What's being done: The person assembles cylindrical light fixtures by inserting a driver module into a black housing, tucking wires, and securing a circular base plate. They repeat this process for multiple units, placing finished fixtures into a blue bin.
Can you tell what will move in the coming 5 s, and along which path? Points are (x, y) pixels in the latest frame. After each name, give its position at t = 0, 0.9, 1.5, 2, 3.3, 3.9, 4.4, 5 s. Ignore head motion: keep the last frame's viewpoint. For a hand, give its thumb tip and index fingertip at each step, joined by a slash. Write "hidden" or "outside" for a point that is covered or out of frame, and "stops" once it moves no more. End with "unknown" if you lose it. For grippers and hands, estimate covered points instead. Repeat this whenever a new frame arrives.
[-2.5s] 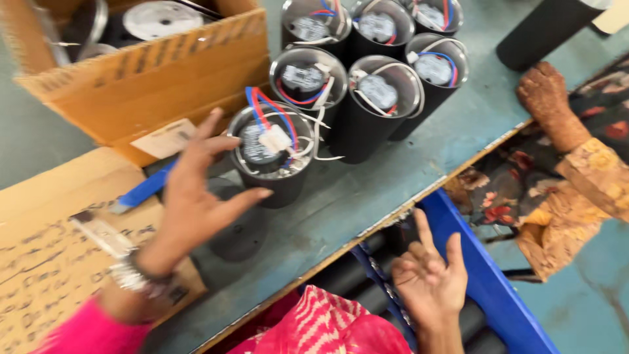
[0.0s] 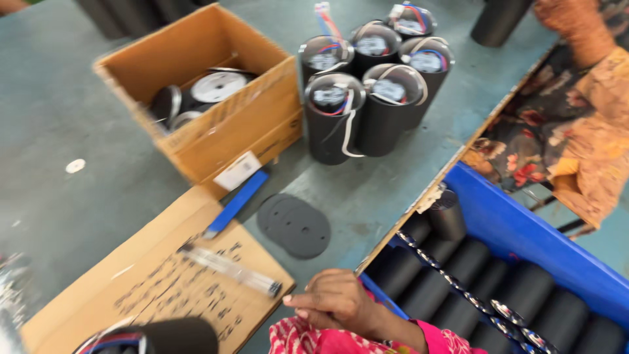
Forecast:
black cylindrical housing with driver and wires: hidden outside (145, 346) (135, 351) outside outside outside outside
right hand: (299, 309)/(290, 298) outside (160, 299)/(159, 280) outside outside outside outside outside

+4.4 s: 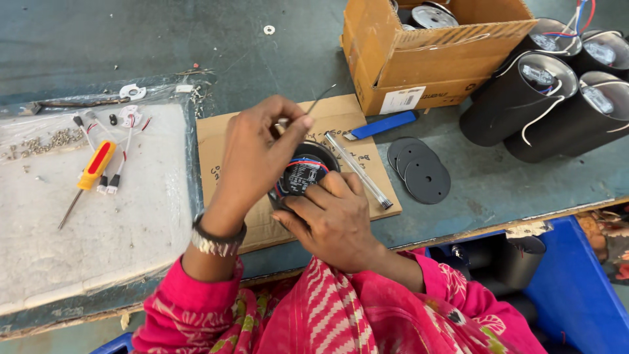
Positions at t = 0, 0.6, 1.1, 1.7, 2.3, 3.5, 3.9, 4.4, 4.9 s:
black cylindrical housing with driver and wires: (303, 179) (304, 186) (308, 191) (306, 194) (303, 190) (303, 194) (295, 191) (300, 193) (296, 196)
round black base plate: (428, 180) (428, 180) (422, 177) (368, 149) (368, 139) (300, 157) (283, 162) (289, 148) (288, 177)
left hand: (307, 119)/(298, 123) (293, 120)/(302, 109) (329, 158)/(327, 156) (329, 151)/(330, 142) (333, 162)/(332, 161) (277, 159)/(268, 134) (281, 197)/(260, 155) (315, 216)/(296, 190) (300, 219)/(291, 201)
right hand: (277, 217)/(287, 202) (292, 223)/(290, 184) (405, 188)/(428, 153) (410, 155)/(382, 107) (416, 158)/(379, 102) (328, 186)/(331, 107) (279, 200)/(257, 155) (286, 167)/(265, 132) (286, 208)/(261, 168)

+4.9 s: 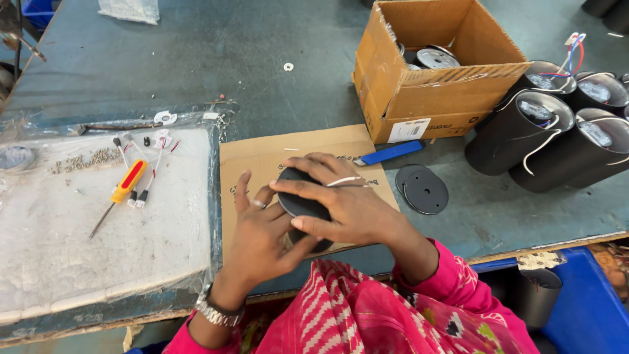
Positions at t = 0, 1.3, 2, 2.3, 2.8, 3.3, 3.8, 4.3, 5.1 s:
black cylindrical housing with driver and wires: (310, 214) (336, 200) (329, 211) (330, 229) (339, 180) (337, 187) (317, 229) (332, 226) (329, 178)
round black base plate: (304, 195) (350, 194) (350, 203) (340, 227) (354, 173) (350, 178) (325, 227) (350, 210) (345, 166)
left hand: (312, 237)/(304, 219) (336, 230)/(318, 168) (337, 255)/(306, 201) (324, 259)/(312, 190) (336, 211)/(329, 144) (339, 214)/(320, 155) (314, 259)/(299, 187) (333, 270)/(301, 209) (329, 211)/(316, 143)
right hand: (300, 224)/(279, 186) (333, 217)/(332, 181) (332, 225)/(331, 189) (329, 250)/(324, 214) (339, 188)/(338, 156) (336, 194)/(335, 160) (316, 254)/(309, 216) (341, 231)/(330, 198) (334, 182)/(331, 150)

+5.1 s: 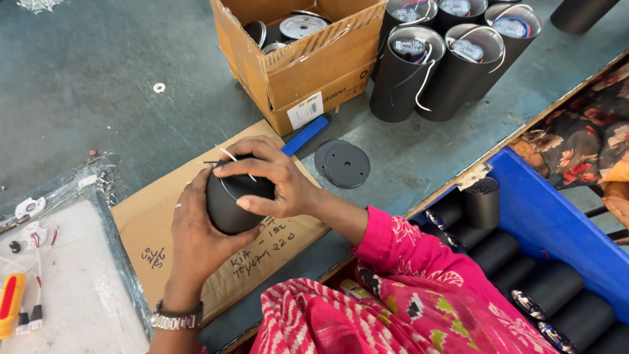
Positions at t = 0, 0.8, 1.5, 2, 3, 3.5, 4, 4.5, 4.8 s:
black cylindrical housing with driver and wires: (238, 199) (254, 251) (247, 203) (248, 249) (235, 205) (251, 265) (258, 258) (249, 255) (263, 253)
round black base plate: (246, 181) (262, 246) (260, 180) (278, 227) (258, 173) (256, 259) (265, 257) (296, 245) (311, 238)
left hand: (259, 227)/(208, 168) (264, 279)/(228, 204) (280, 218)/(222, 178) (273, 297)/(223, 248) (273, 233)/(220, 194) (270, 281)/(219, 219) (280, 281)/(242, 219) (309, 263)/(268, 214) (314, 260)/(291, 212)
right hand: (241, 203)/(222, 171) (264, 273)/(238, 247) (257, 200)/(238, 172) (274, 263)/(253, 234) (249, 188)/(237, 167) (257, 290)/(229, 268) (273, 285)/(231, 260) (296, 258)/(272, 208) (315, 235)/(302, 194)

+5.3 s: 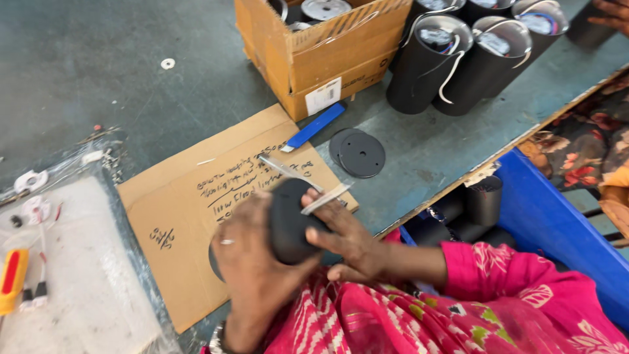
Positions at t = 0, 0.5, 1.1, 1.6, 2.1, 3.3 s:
black cylindrical housing with driver and wires: (270, 231) (250, 215) (273, 213) (276, 218) (287, 208) (287, 203)
round black base plate: (300, 218) (254, 201) (302, 190) (305, 197) (301, 203) (298, 197)
clear plastic pen-like tool: (295, 177) (301, 142) (294, 150) (296, 174) (310, 227) (293, 206)
left hand: (312, 249)/(263, 198) (283, 239)/(206, 190) (317, 231)/(261, 172) (322, 234)/(269, 174) (297, 252)/(278, 167) (306, 243)/(266, 165)
right hand: (330, 256)/(313, 213) (309, 168)/(311, 151) (325, 185)/(315, 146) (326, 209)/(308, 174) (324, 212)/(313, 183) (306, 205)/(292, 164)

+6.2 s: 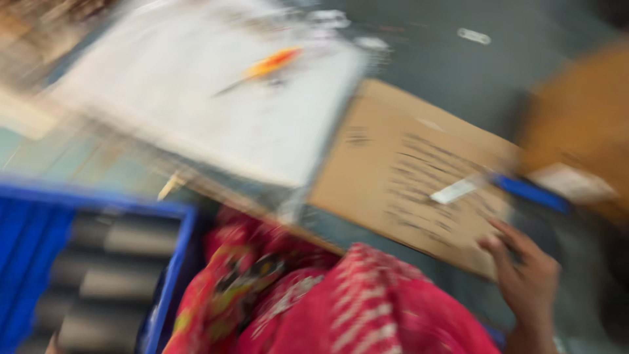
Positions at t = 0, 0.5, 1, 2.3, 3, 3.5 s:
black cylindrical housing with driver and wires: outside outside (600, 290) (416, 195) (408, 205) (411, 199)
right hand: (494, 241)/(498, 224) outside (569, 318)/outside (436, 209)/(433, 201) (459, 242)/(445, 219) (452, 239)/(458, 207)

